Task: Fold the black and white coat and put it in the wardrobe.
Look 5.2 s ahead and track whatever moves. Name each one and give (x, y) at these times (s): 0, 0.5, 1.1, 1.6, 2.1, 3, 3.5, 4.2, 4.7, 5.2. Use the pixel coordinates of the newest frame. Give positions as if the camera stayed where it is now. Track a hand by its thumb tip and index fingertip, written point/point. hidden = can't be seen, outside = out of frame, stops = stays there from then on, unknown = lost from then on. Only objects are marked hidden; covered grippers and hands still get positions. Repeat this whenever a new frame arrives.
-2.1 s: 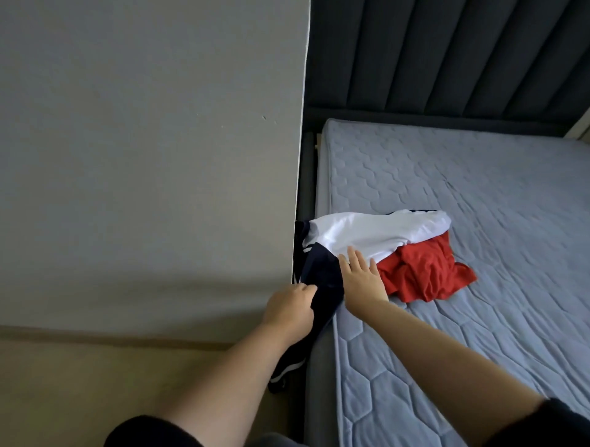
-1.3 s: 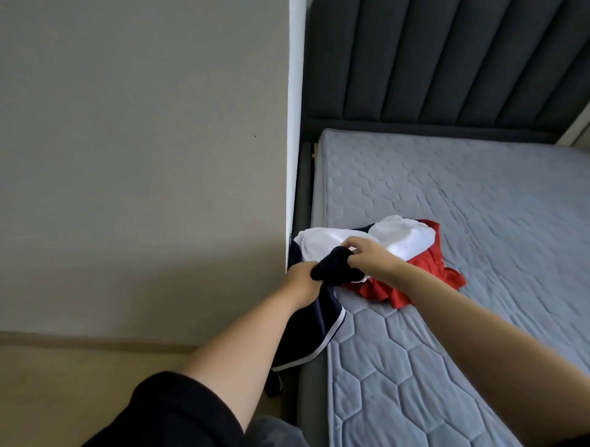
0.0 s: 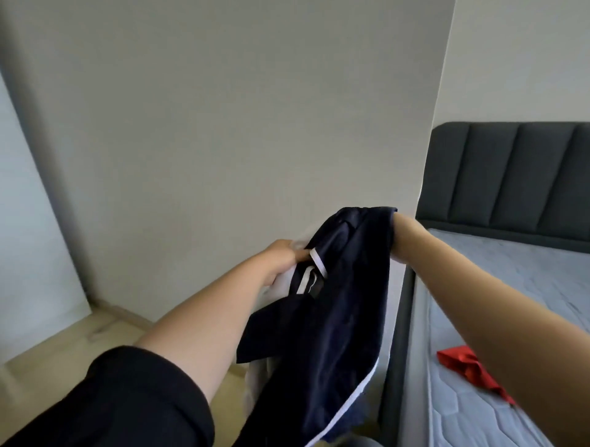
black and white zip-up coat: (327, 323) (281, 337) (306, 341) (326, 314) (339, 316) (301, 283) (298, 296) (298, 338) (300, 334) (286, 298)
left hand: (320, 255)/(315, 259) (282, 205)/(285, 219) (290, 211)/(297, 227) (307, 247)/(267, 227) (296, 220)/(301, 222) (247, 171)/(246, 174) (250, 203)/(264, 191) (271, 226)/(265, 227) (265, 244)/(259, 243) (257, 247)/(258, 250)
right hand: (375, 218)/(369, 219) (305, 281)/(297, 217) (323, 212)/(333, 217) (348, 187)/(349, 190) (372, 217)/(366, 219) (355, 164)/(354, 169) (355, 192)/(348, 194) (346, 213)/(345, 226) (353, 238)/(359, 234) (320, 246)/(318, 244)

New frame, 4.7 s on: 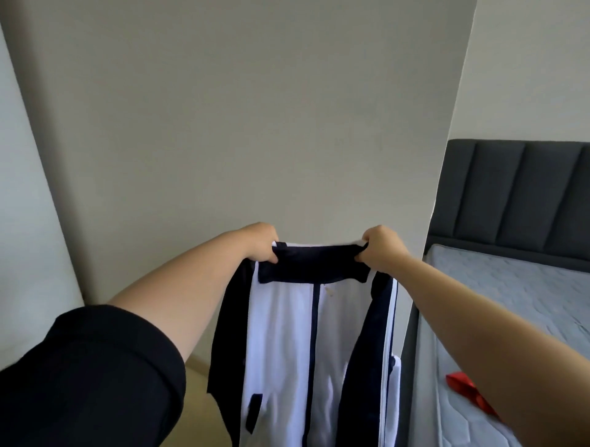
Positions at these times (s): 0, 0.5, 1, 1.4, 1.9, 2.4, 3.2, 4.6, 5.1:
black and white zip-up coat: (309, 355) (293, 315) (339, 333) (555, 361) outside outside outside outside outside
left hand: (274, 260)/(269, 259) (264, 261)/(265, 264) (286, 248)/(288, 258) (468, 140)/(475, 149) outside (451, 358)/(455, 357) (439, 387)/(430, 373) outside outside
right hand: (364, 256)/(371, 252) (328, 262)/(326, 259) (389, 242)/(391, 245) outside outside (570, 359)/(560, 356) (480, 396)/(481, 366) outside outside

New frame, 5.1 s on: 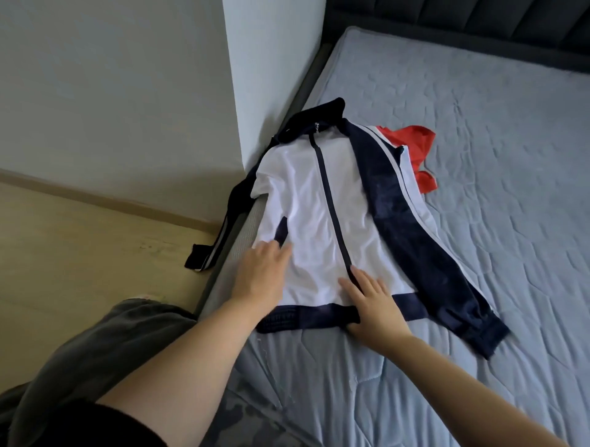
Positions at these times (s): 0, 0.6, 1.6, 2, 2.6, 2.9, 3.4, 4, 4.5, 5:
black and white zip-up coat: (330, 221) (339, 224) (349, 215) (352, 252) (343, 249) (333, 242) (333, 235) (337, 241) (345, 235) (345, 245)
left hand: (277, 267)/(288, 242) (356, 318)/(357, 274) (351, 291)/(360, 290) (371, 308)/(357, 326) (268, 257)/(256, 254) (241, 261)/(243, 269) (262, 228)/(262, 231) (284, 222)/(286, 194) (329, 232)/(332, 208) (344, 237)/(341, 214)
right hand: (345, 322)/(338, 274) (455, 228)/(439, 232) (438, 286)/(437, 286) (417, 334)/(438, 343) (355, 267)/(356, 246) (328, 254)/(334, 235) (288, 225)/(295, 205) (349, 193)/(349, 197) (463, 99)/(452, 111) (411, 211)/(413, 221)

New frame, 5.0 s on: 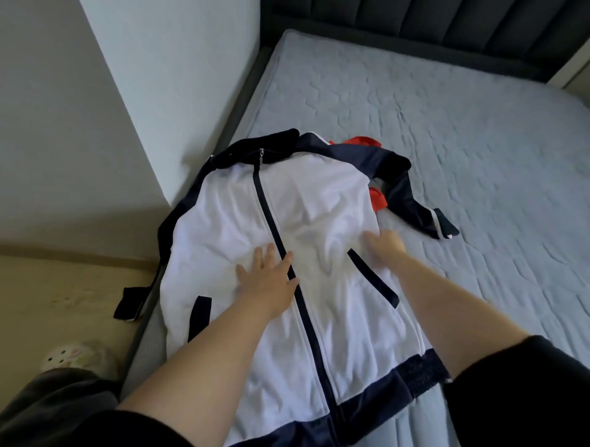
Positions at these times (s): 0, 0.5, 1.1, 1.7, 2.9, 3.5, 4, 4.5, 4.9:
black and white zip-up coat: (297, 281) (298, 284) (298, 291) (288, 292) (269, 251) (278, 277) (295, 292) (299, 302) (300, 299)
left hand: (294, 275)/(289, 248) (352, 347)/(351, 308) (231, 335)/(227, 306) (159, 324)/(164, 329) (55, 204)/(87, 192) (222, 288)/(241, 271) (221, 313)/(232, 278) (227, 345)/(235, 339) (252, 325)/(255, 322)
right hand: (365, 236)/(368, 244) (423, 317)/(425, 335) (353, 319)/(363, 292) (232, 297)/(240, 268) (220, 258)/(226, 230) (326, 218)/(300, 219) (350, 251)/(334, 262) (369, 311)/(385, 313) (401, 313)/(403, 301)

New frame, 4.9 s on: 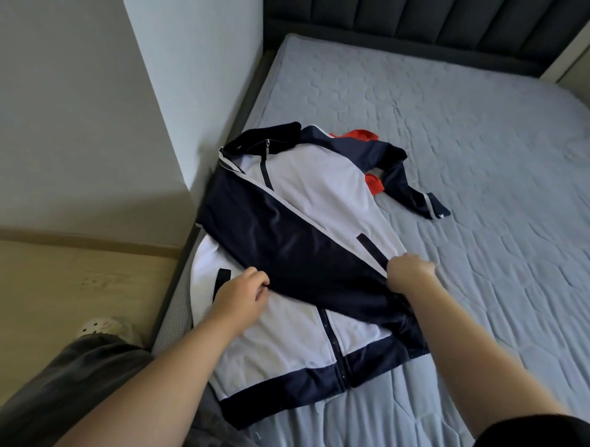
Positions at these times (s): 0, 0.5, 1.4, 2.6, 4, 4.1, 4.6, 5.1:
black and white zip-up coat: (304, 267) (300, 264) (302, 255) (298, 259) (304, 262) stops
left hand: (263, 287)/(265, 285) (205, 240)/(218, 234) (208, 222)/(212, 224) (253, 252)/(243, 226) (244, 268)/(255, 277) (250, 273)/(258, 283) (251, 287)/(252, 291) (263, 293)/(261, 302)
right hand: (393, 278)/(395, 269) (253, 239)/(260, 215) (263, 222)/(275, 204) (279, 240)/(284, 219) (303, 252)/(296, 248) (307, 264)/(315, 257) (298, 265)/(297, 269) (312, 265)/(320, 280)

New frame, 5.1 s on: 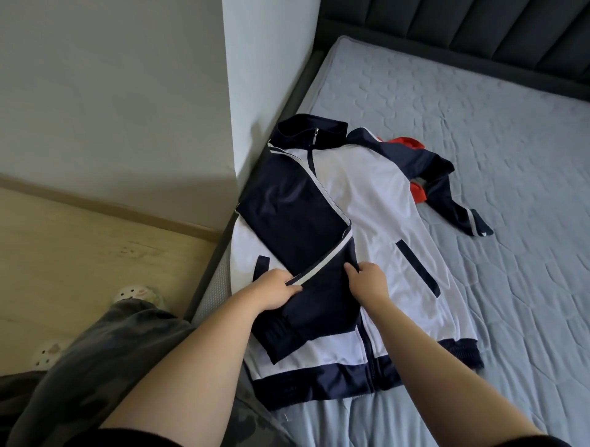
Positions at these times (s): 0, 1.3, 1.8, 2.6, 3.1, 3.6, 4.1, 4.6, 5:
left hand: (300, 283)/(297, 292) (340, 218)/(343, 193) (342, 231)/(340, 206) (317, 221)/(310, 201) (322, 240)/(322, 225) (306, 243)/(309, 235) (341, 245)/(333, 250) (284, 255)/(296, 262) (324, 216)/(318, 207)
right hand: (349, 264)/(358, 279) (388, 195)/(386, 188) (412, 162)/(414, 175) (390, 245)/(388, 247) (421, 231)/(429, 221) (358, 238)/(356, 246) (388, 277)/(392, 278) (388, 265)/(387, 272) (374, 193)/(377, 197)

